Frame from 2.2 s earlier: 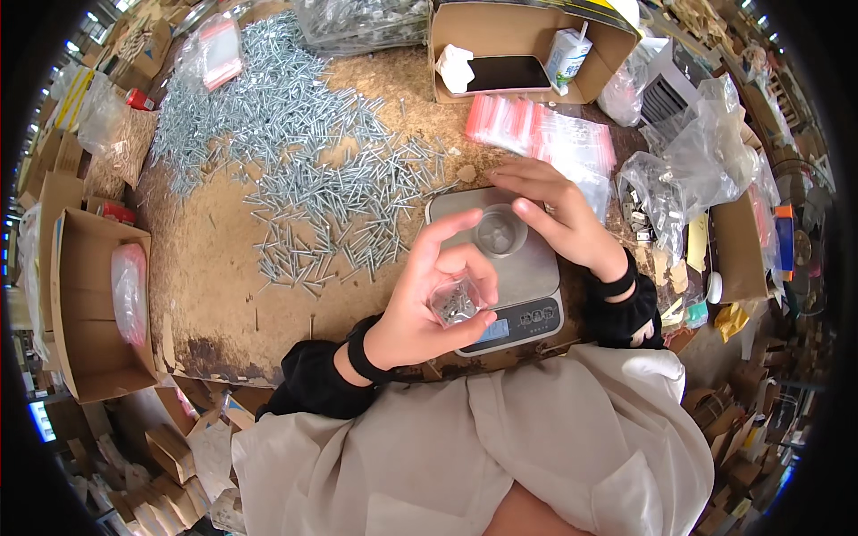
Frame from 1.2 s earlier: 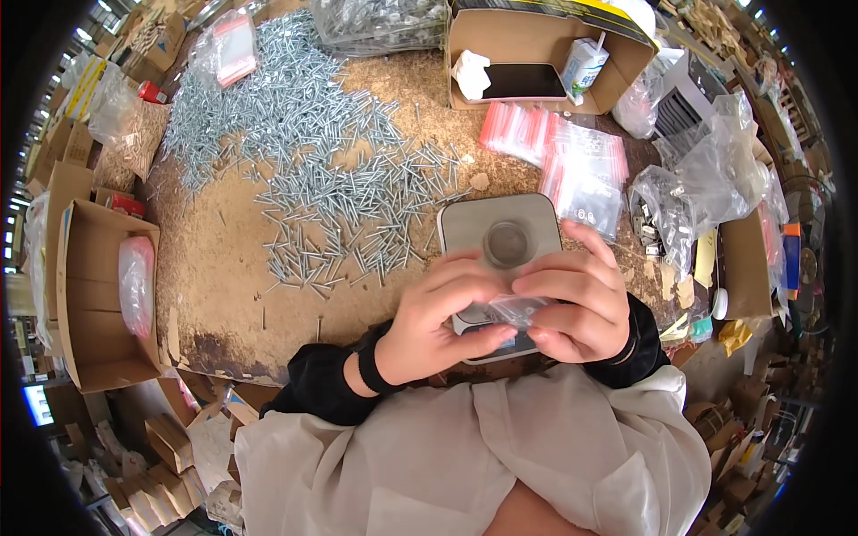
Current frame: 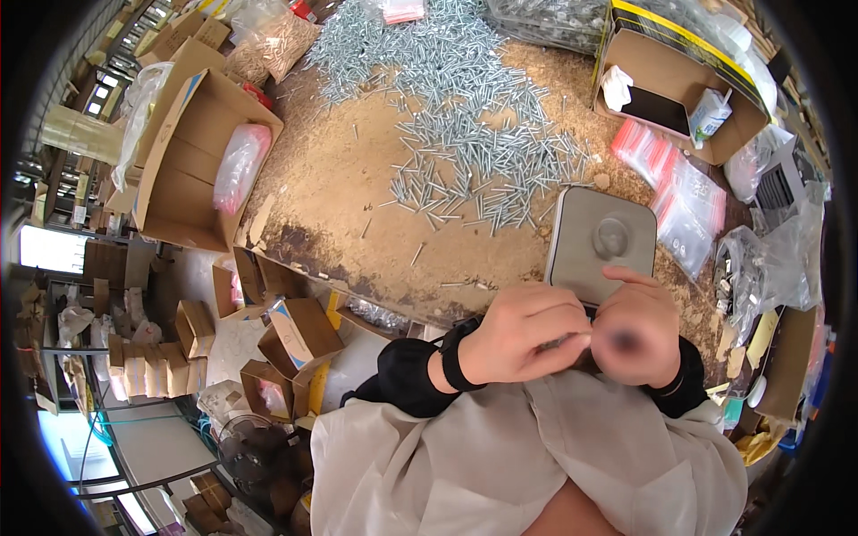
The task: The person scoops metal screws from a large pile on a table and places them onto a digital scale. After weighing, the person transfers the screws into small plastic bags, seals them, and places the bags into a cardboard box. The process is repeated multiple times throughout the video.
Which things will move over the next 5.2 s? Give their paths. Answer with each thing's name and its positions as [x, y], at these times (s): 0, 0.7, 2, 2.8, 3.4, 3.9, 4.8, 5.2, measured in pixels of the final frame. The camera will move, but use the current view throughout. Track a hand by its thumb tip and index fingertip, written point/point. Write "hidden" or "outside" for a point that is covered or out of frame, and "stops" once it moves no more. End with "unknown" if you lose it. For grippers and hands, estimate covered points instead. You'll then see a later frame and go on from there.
small clear zip bag: [587, 342] [605, 330] [282, 184] stops
handful of silver screws: hidden hidden hidden hidden [452, 151] [453, 157] [614, 213] [606, 242]
left hand: [584, 335]/[582, 330] [594, 329]/[592, 322] [359, 232]/[324, 190] [483, 183]/[467, 140] [469, 164]/[465, 148] [468, 167]/[461, 163] [630, 195]/[614, 196] [601, 195]/[600, 193]
right hand: [587, 333]/[601, 328] [591, 329]/[603, 325] [616, 309]/[632, 313] [599, 301]/[618, 302] [611, 283]/[627, 289] [611, 285]/[627, 287] [601, 267]/[615, 214] [601, 267]/[620, 209]

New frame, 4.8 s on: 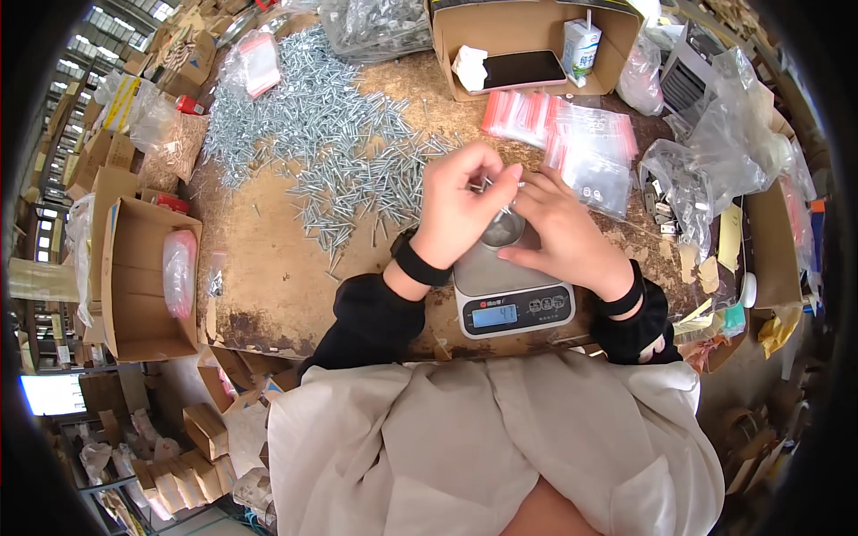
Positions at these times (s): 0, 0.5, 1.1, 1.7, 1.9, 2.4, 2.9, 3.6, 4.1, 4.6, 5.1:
handful of silver screws: [493, 198] [499, 229] stops
small flat metal bracket: hidden hidden hidden hidden hidden hidden hidden [645, 184] [631, 192] [494, 228] [494, 228]
left hand: [506, 172]/[488, 182] [473, 186]/[472, 184] [360, 169]/[360, 166] [391, 173]/[392, 163] [492, 214]/[499, 200] [491, 238]/[496, 218] [449, 204]/[448, 190] [373, 172]/[366, 157] [382, 175]/[376, 164] [387, 174]/[381, 166] [424, 192]/[415, 173]
right hand: [509, 252]/[502, 196] [507, 254]/[503, 190] [657, 224]/[666, 210] [650, 215]/[662, 204] [650, 214]/[661, 204] [649, 214]/[661, 204] [646, 213]/[658, 200] [641, 194]/[651, 186] [630, 208]/[635, 202] [570, 171]/[589, 166] [589, 157]/[595, 151]

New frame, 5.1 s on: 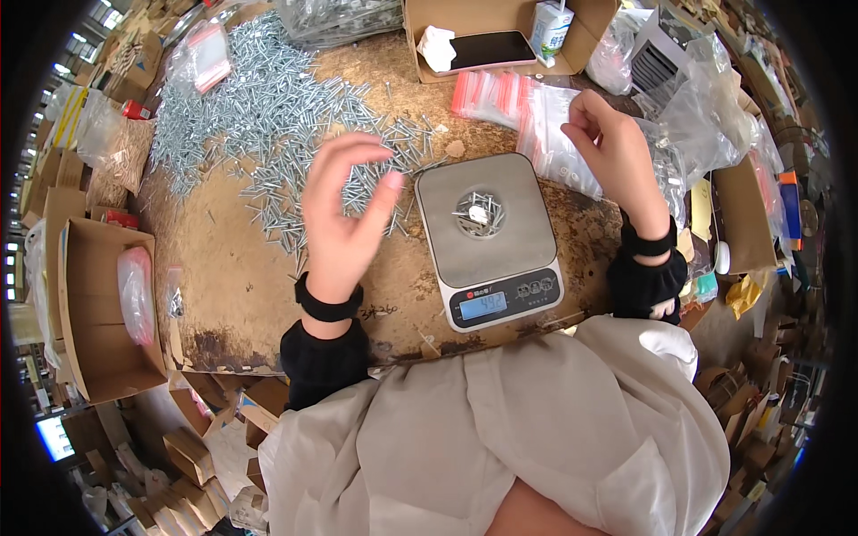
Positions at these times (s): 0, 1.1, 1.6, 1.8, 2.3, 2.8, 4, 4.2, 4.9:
small clear plastic cup: [479, 214] [479, 214] [479, 214] [479, 214] [500, 211] [504, 248] [498, 205] stops
small clear zip bag: [570, 141] [463, 287] [447, 276] [422, 247] [448, 228] [471, 265] [488, 267] [494, 258] [492, 278]
handful of silver screws: [479, 217] [479, 217] [479, 217] [479, 217] [500, 208] hidden hidden hidden hidden
left hand: [400, 180]/[388, 160] [471, 266]/[474, 282] [465, 285]/[474, 239] [458, 284]/[456, 233] [466, 247]/[464, 204] [516, 291]/[519, 230] [500, 280]/[500, 247] [488, 261]/[478, 250] [488, 274]/[484, 270]
right hand: [566, 135]/[572, 129] [485, 272]/[479, 258] [473, 299]/[478, 284] [494, 281]/[462, 191] [495, 244]/[461, 141] [498, 289]/[464, 174] [500, 269]/[521, 259] [497, 259]/[513, 249] [498, 274]/[503, 266]

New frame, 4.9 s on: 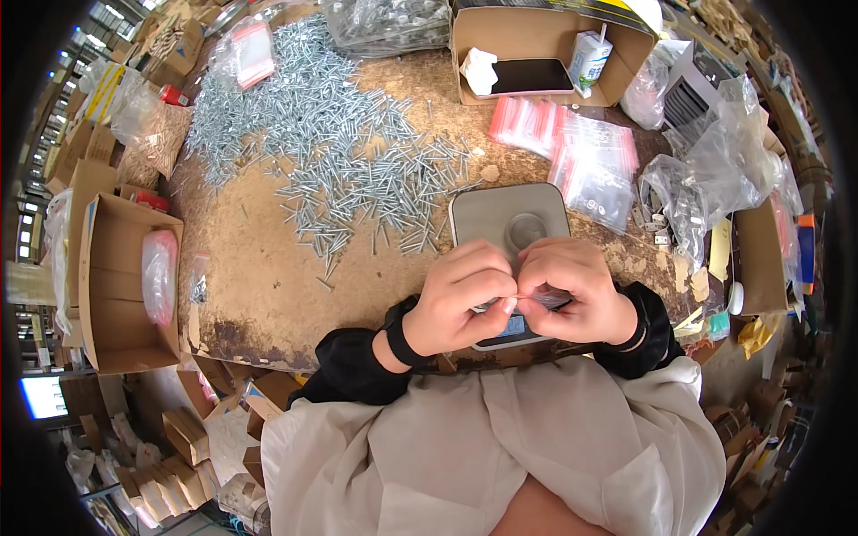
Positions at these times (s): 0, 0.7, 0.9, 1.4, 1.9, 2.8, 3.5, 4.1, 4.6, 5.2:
small clear zip bag: [515, 301] [499, 295] [344, 260] [199, 275] stops
handful of silver screws: hidden hidden [364, 280] [199, 282] stops
handful of silver screws: hidden hidden hidden hidden [347, 164] [356, 177] [374, 179] [366, 169] [345, 158] [517, 236]
left hand: [512, 298]/[508, 294] [468, 285]/[459, 284] [278, 257]/[296, 251] [243, 233]/[238, 228] [360, 184]/[338, 153] [364, 186]/[356, 168] [385, 193]/[375, 164] [372, 178]/[366, 157] [352, 162]/[346, 147] [513, 244]/[514, 220]
right hand: [521, 299]/[526, 292] [533, 303]/[551, 305] [549, 296]/[572, 300] [541, 268]/[563, 272] [545, 236]/[554, 236] [546, 241]/[543, 196] [536, 264]/[512, 199] [530, 261]/[510, 197] [526, 262]/[511, 192] [511, 275]/[506, 209]

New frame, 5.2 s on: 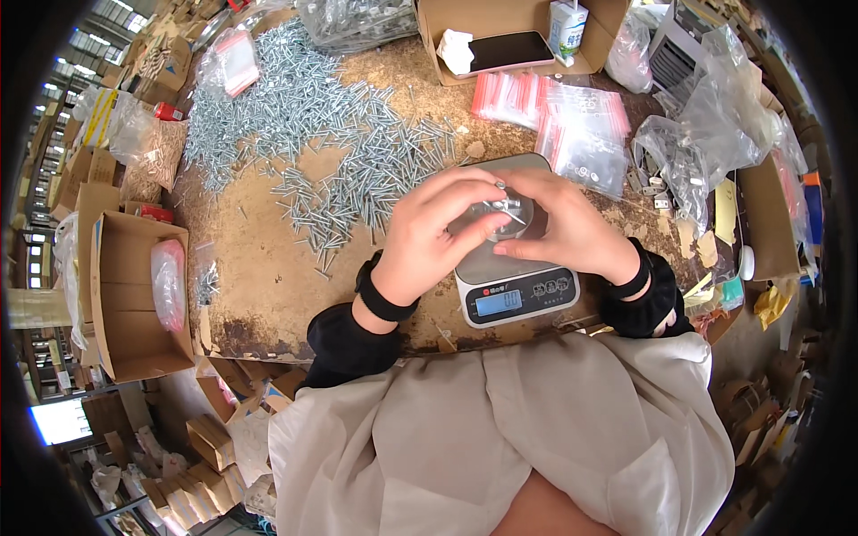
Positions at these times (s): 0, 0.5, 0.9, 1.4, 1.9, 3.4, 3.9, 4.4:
small clear plastic cup: [508, 214] [499, 229] stops
handful of silver screws: [504, 209] [497, 229] stops
left hand: [497, 216]/[495, 191] [442, 185]/[446, 174] [375, 159]/[371, 148] [385, 163]/[384, 151] [424, 183]/[418, 160] [367, 178]/[361, 175] [474, 211]/[477, 183] [395, 171]/[394, 169]
right hand: [502, 249]/[489, 182] [503, 257]/[486, 191] [553, 162]/[552, 136] [540, 161]/[519, 150] [512, 178]/[499, 165] [534, 184]/[531, 178] [539, 177]/[536, 171] [636, 180]/[633, 165]

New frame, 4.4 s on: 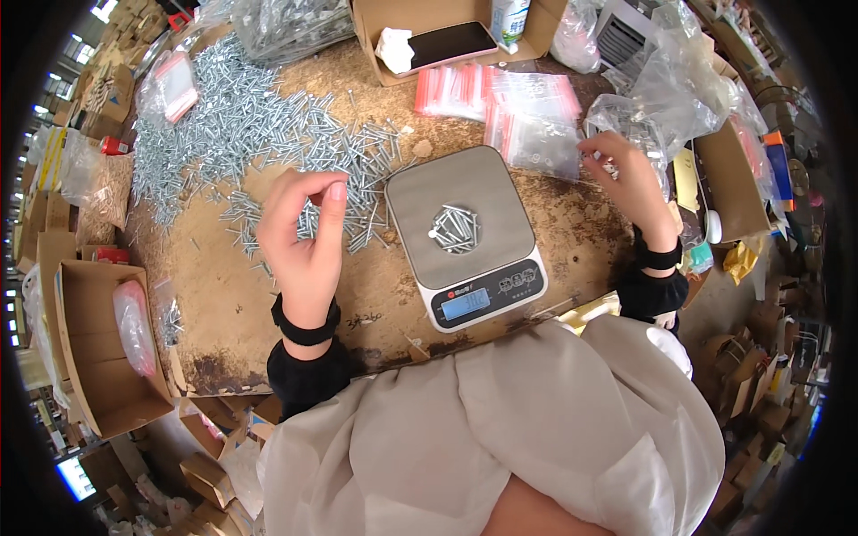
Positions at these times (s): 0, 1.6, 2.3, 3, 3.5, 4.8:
small clear zip bag: hidden hidden hidden [496, 136] [426, 223] [433, 278]
small flat metal bracket: hidden [608, 175] [449, 229] [449, 229] hidden hidden
left hand: [340, 183]/[338, 181] [370, 199]/[367, 195] [354, 191]/[353, 186] [402, 221]/[391, 190] [427, 232]/[414, 216] [436, 276]/[431, 275]
right hand: [591, 161]/[587, 146] [610, 181]/[615, 175] [495, 183]/[493, 170] [499, 160]/[512, 150] [443, 236]/[455, 226] [454, 272]/[446, 255]

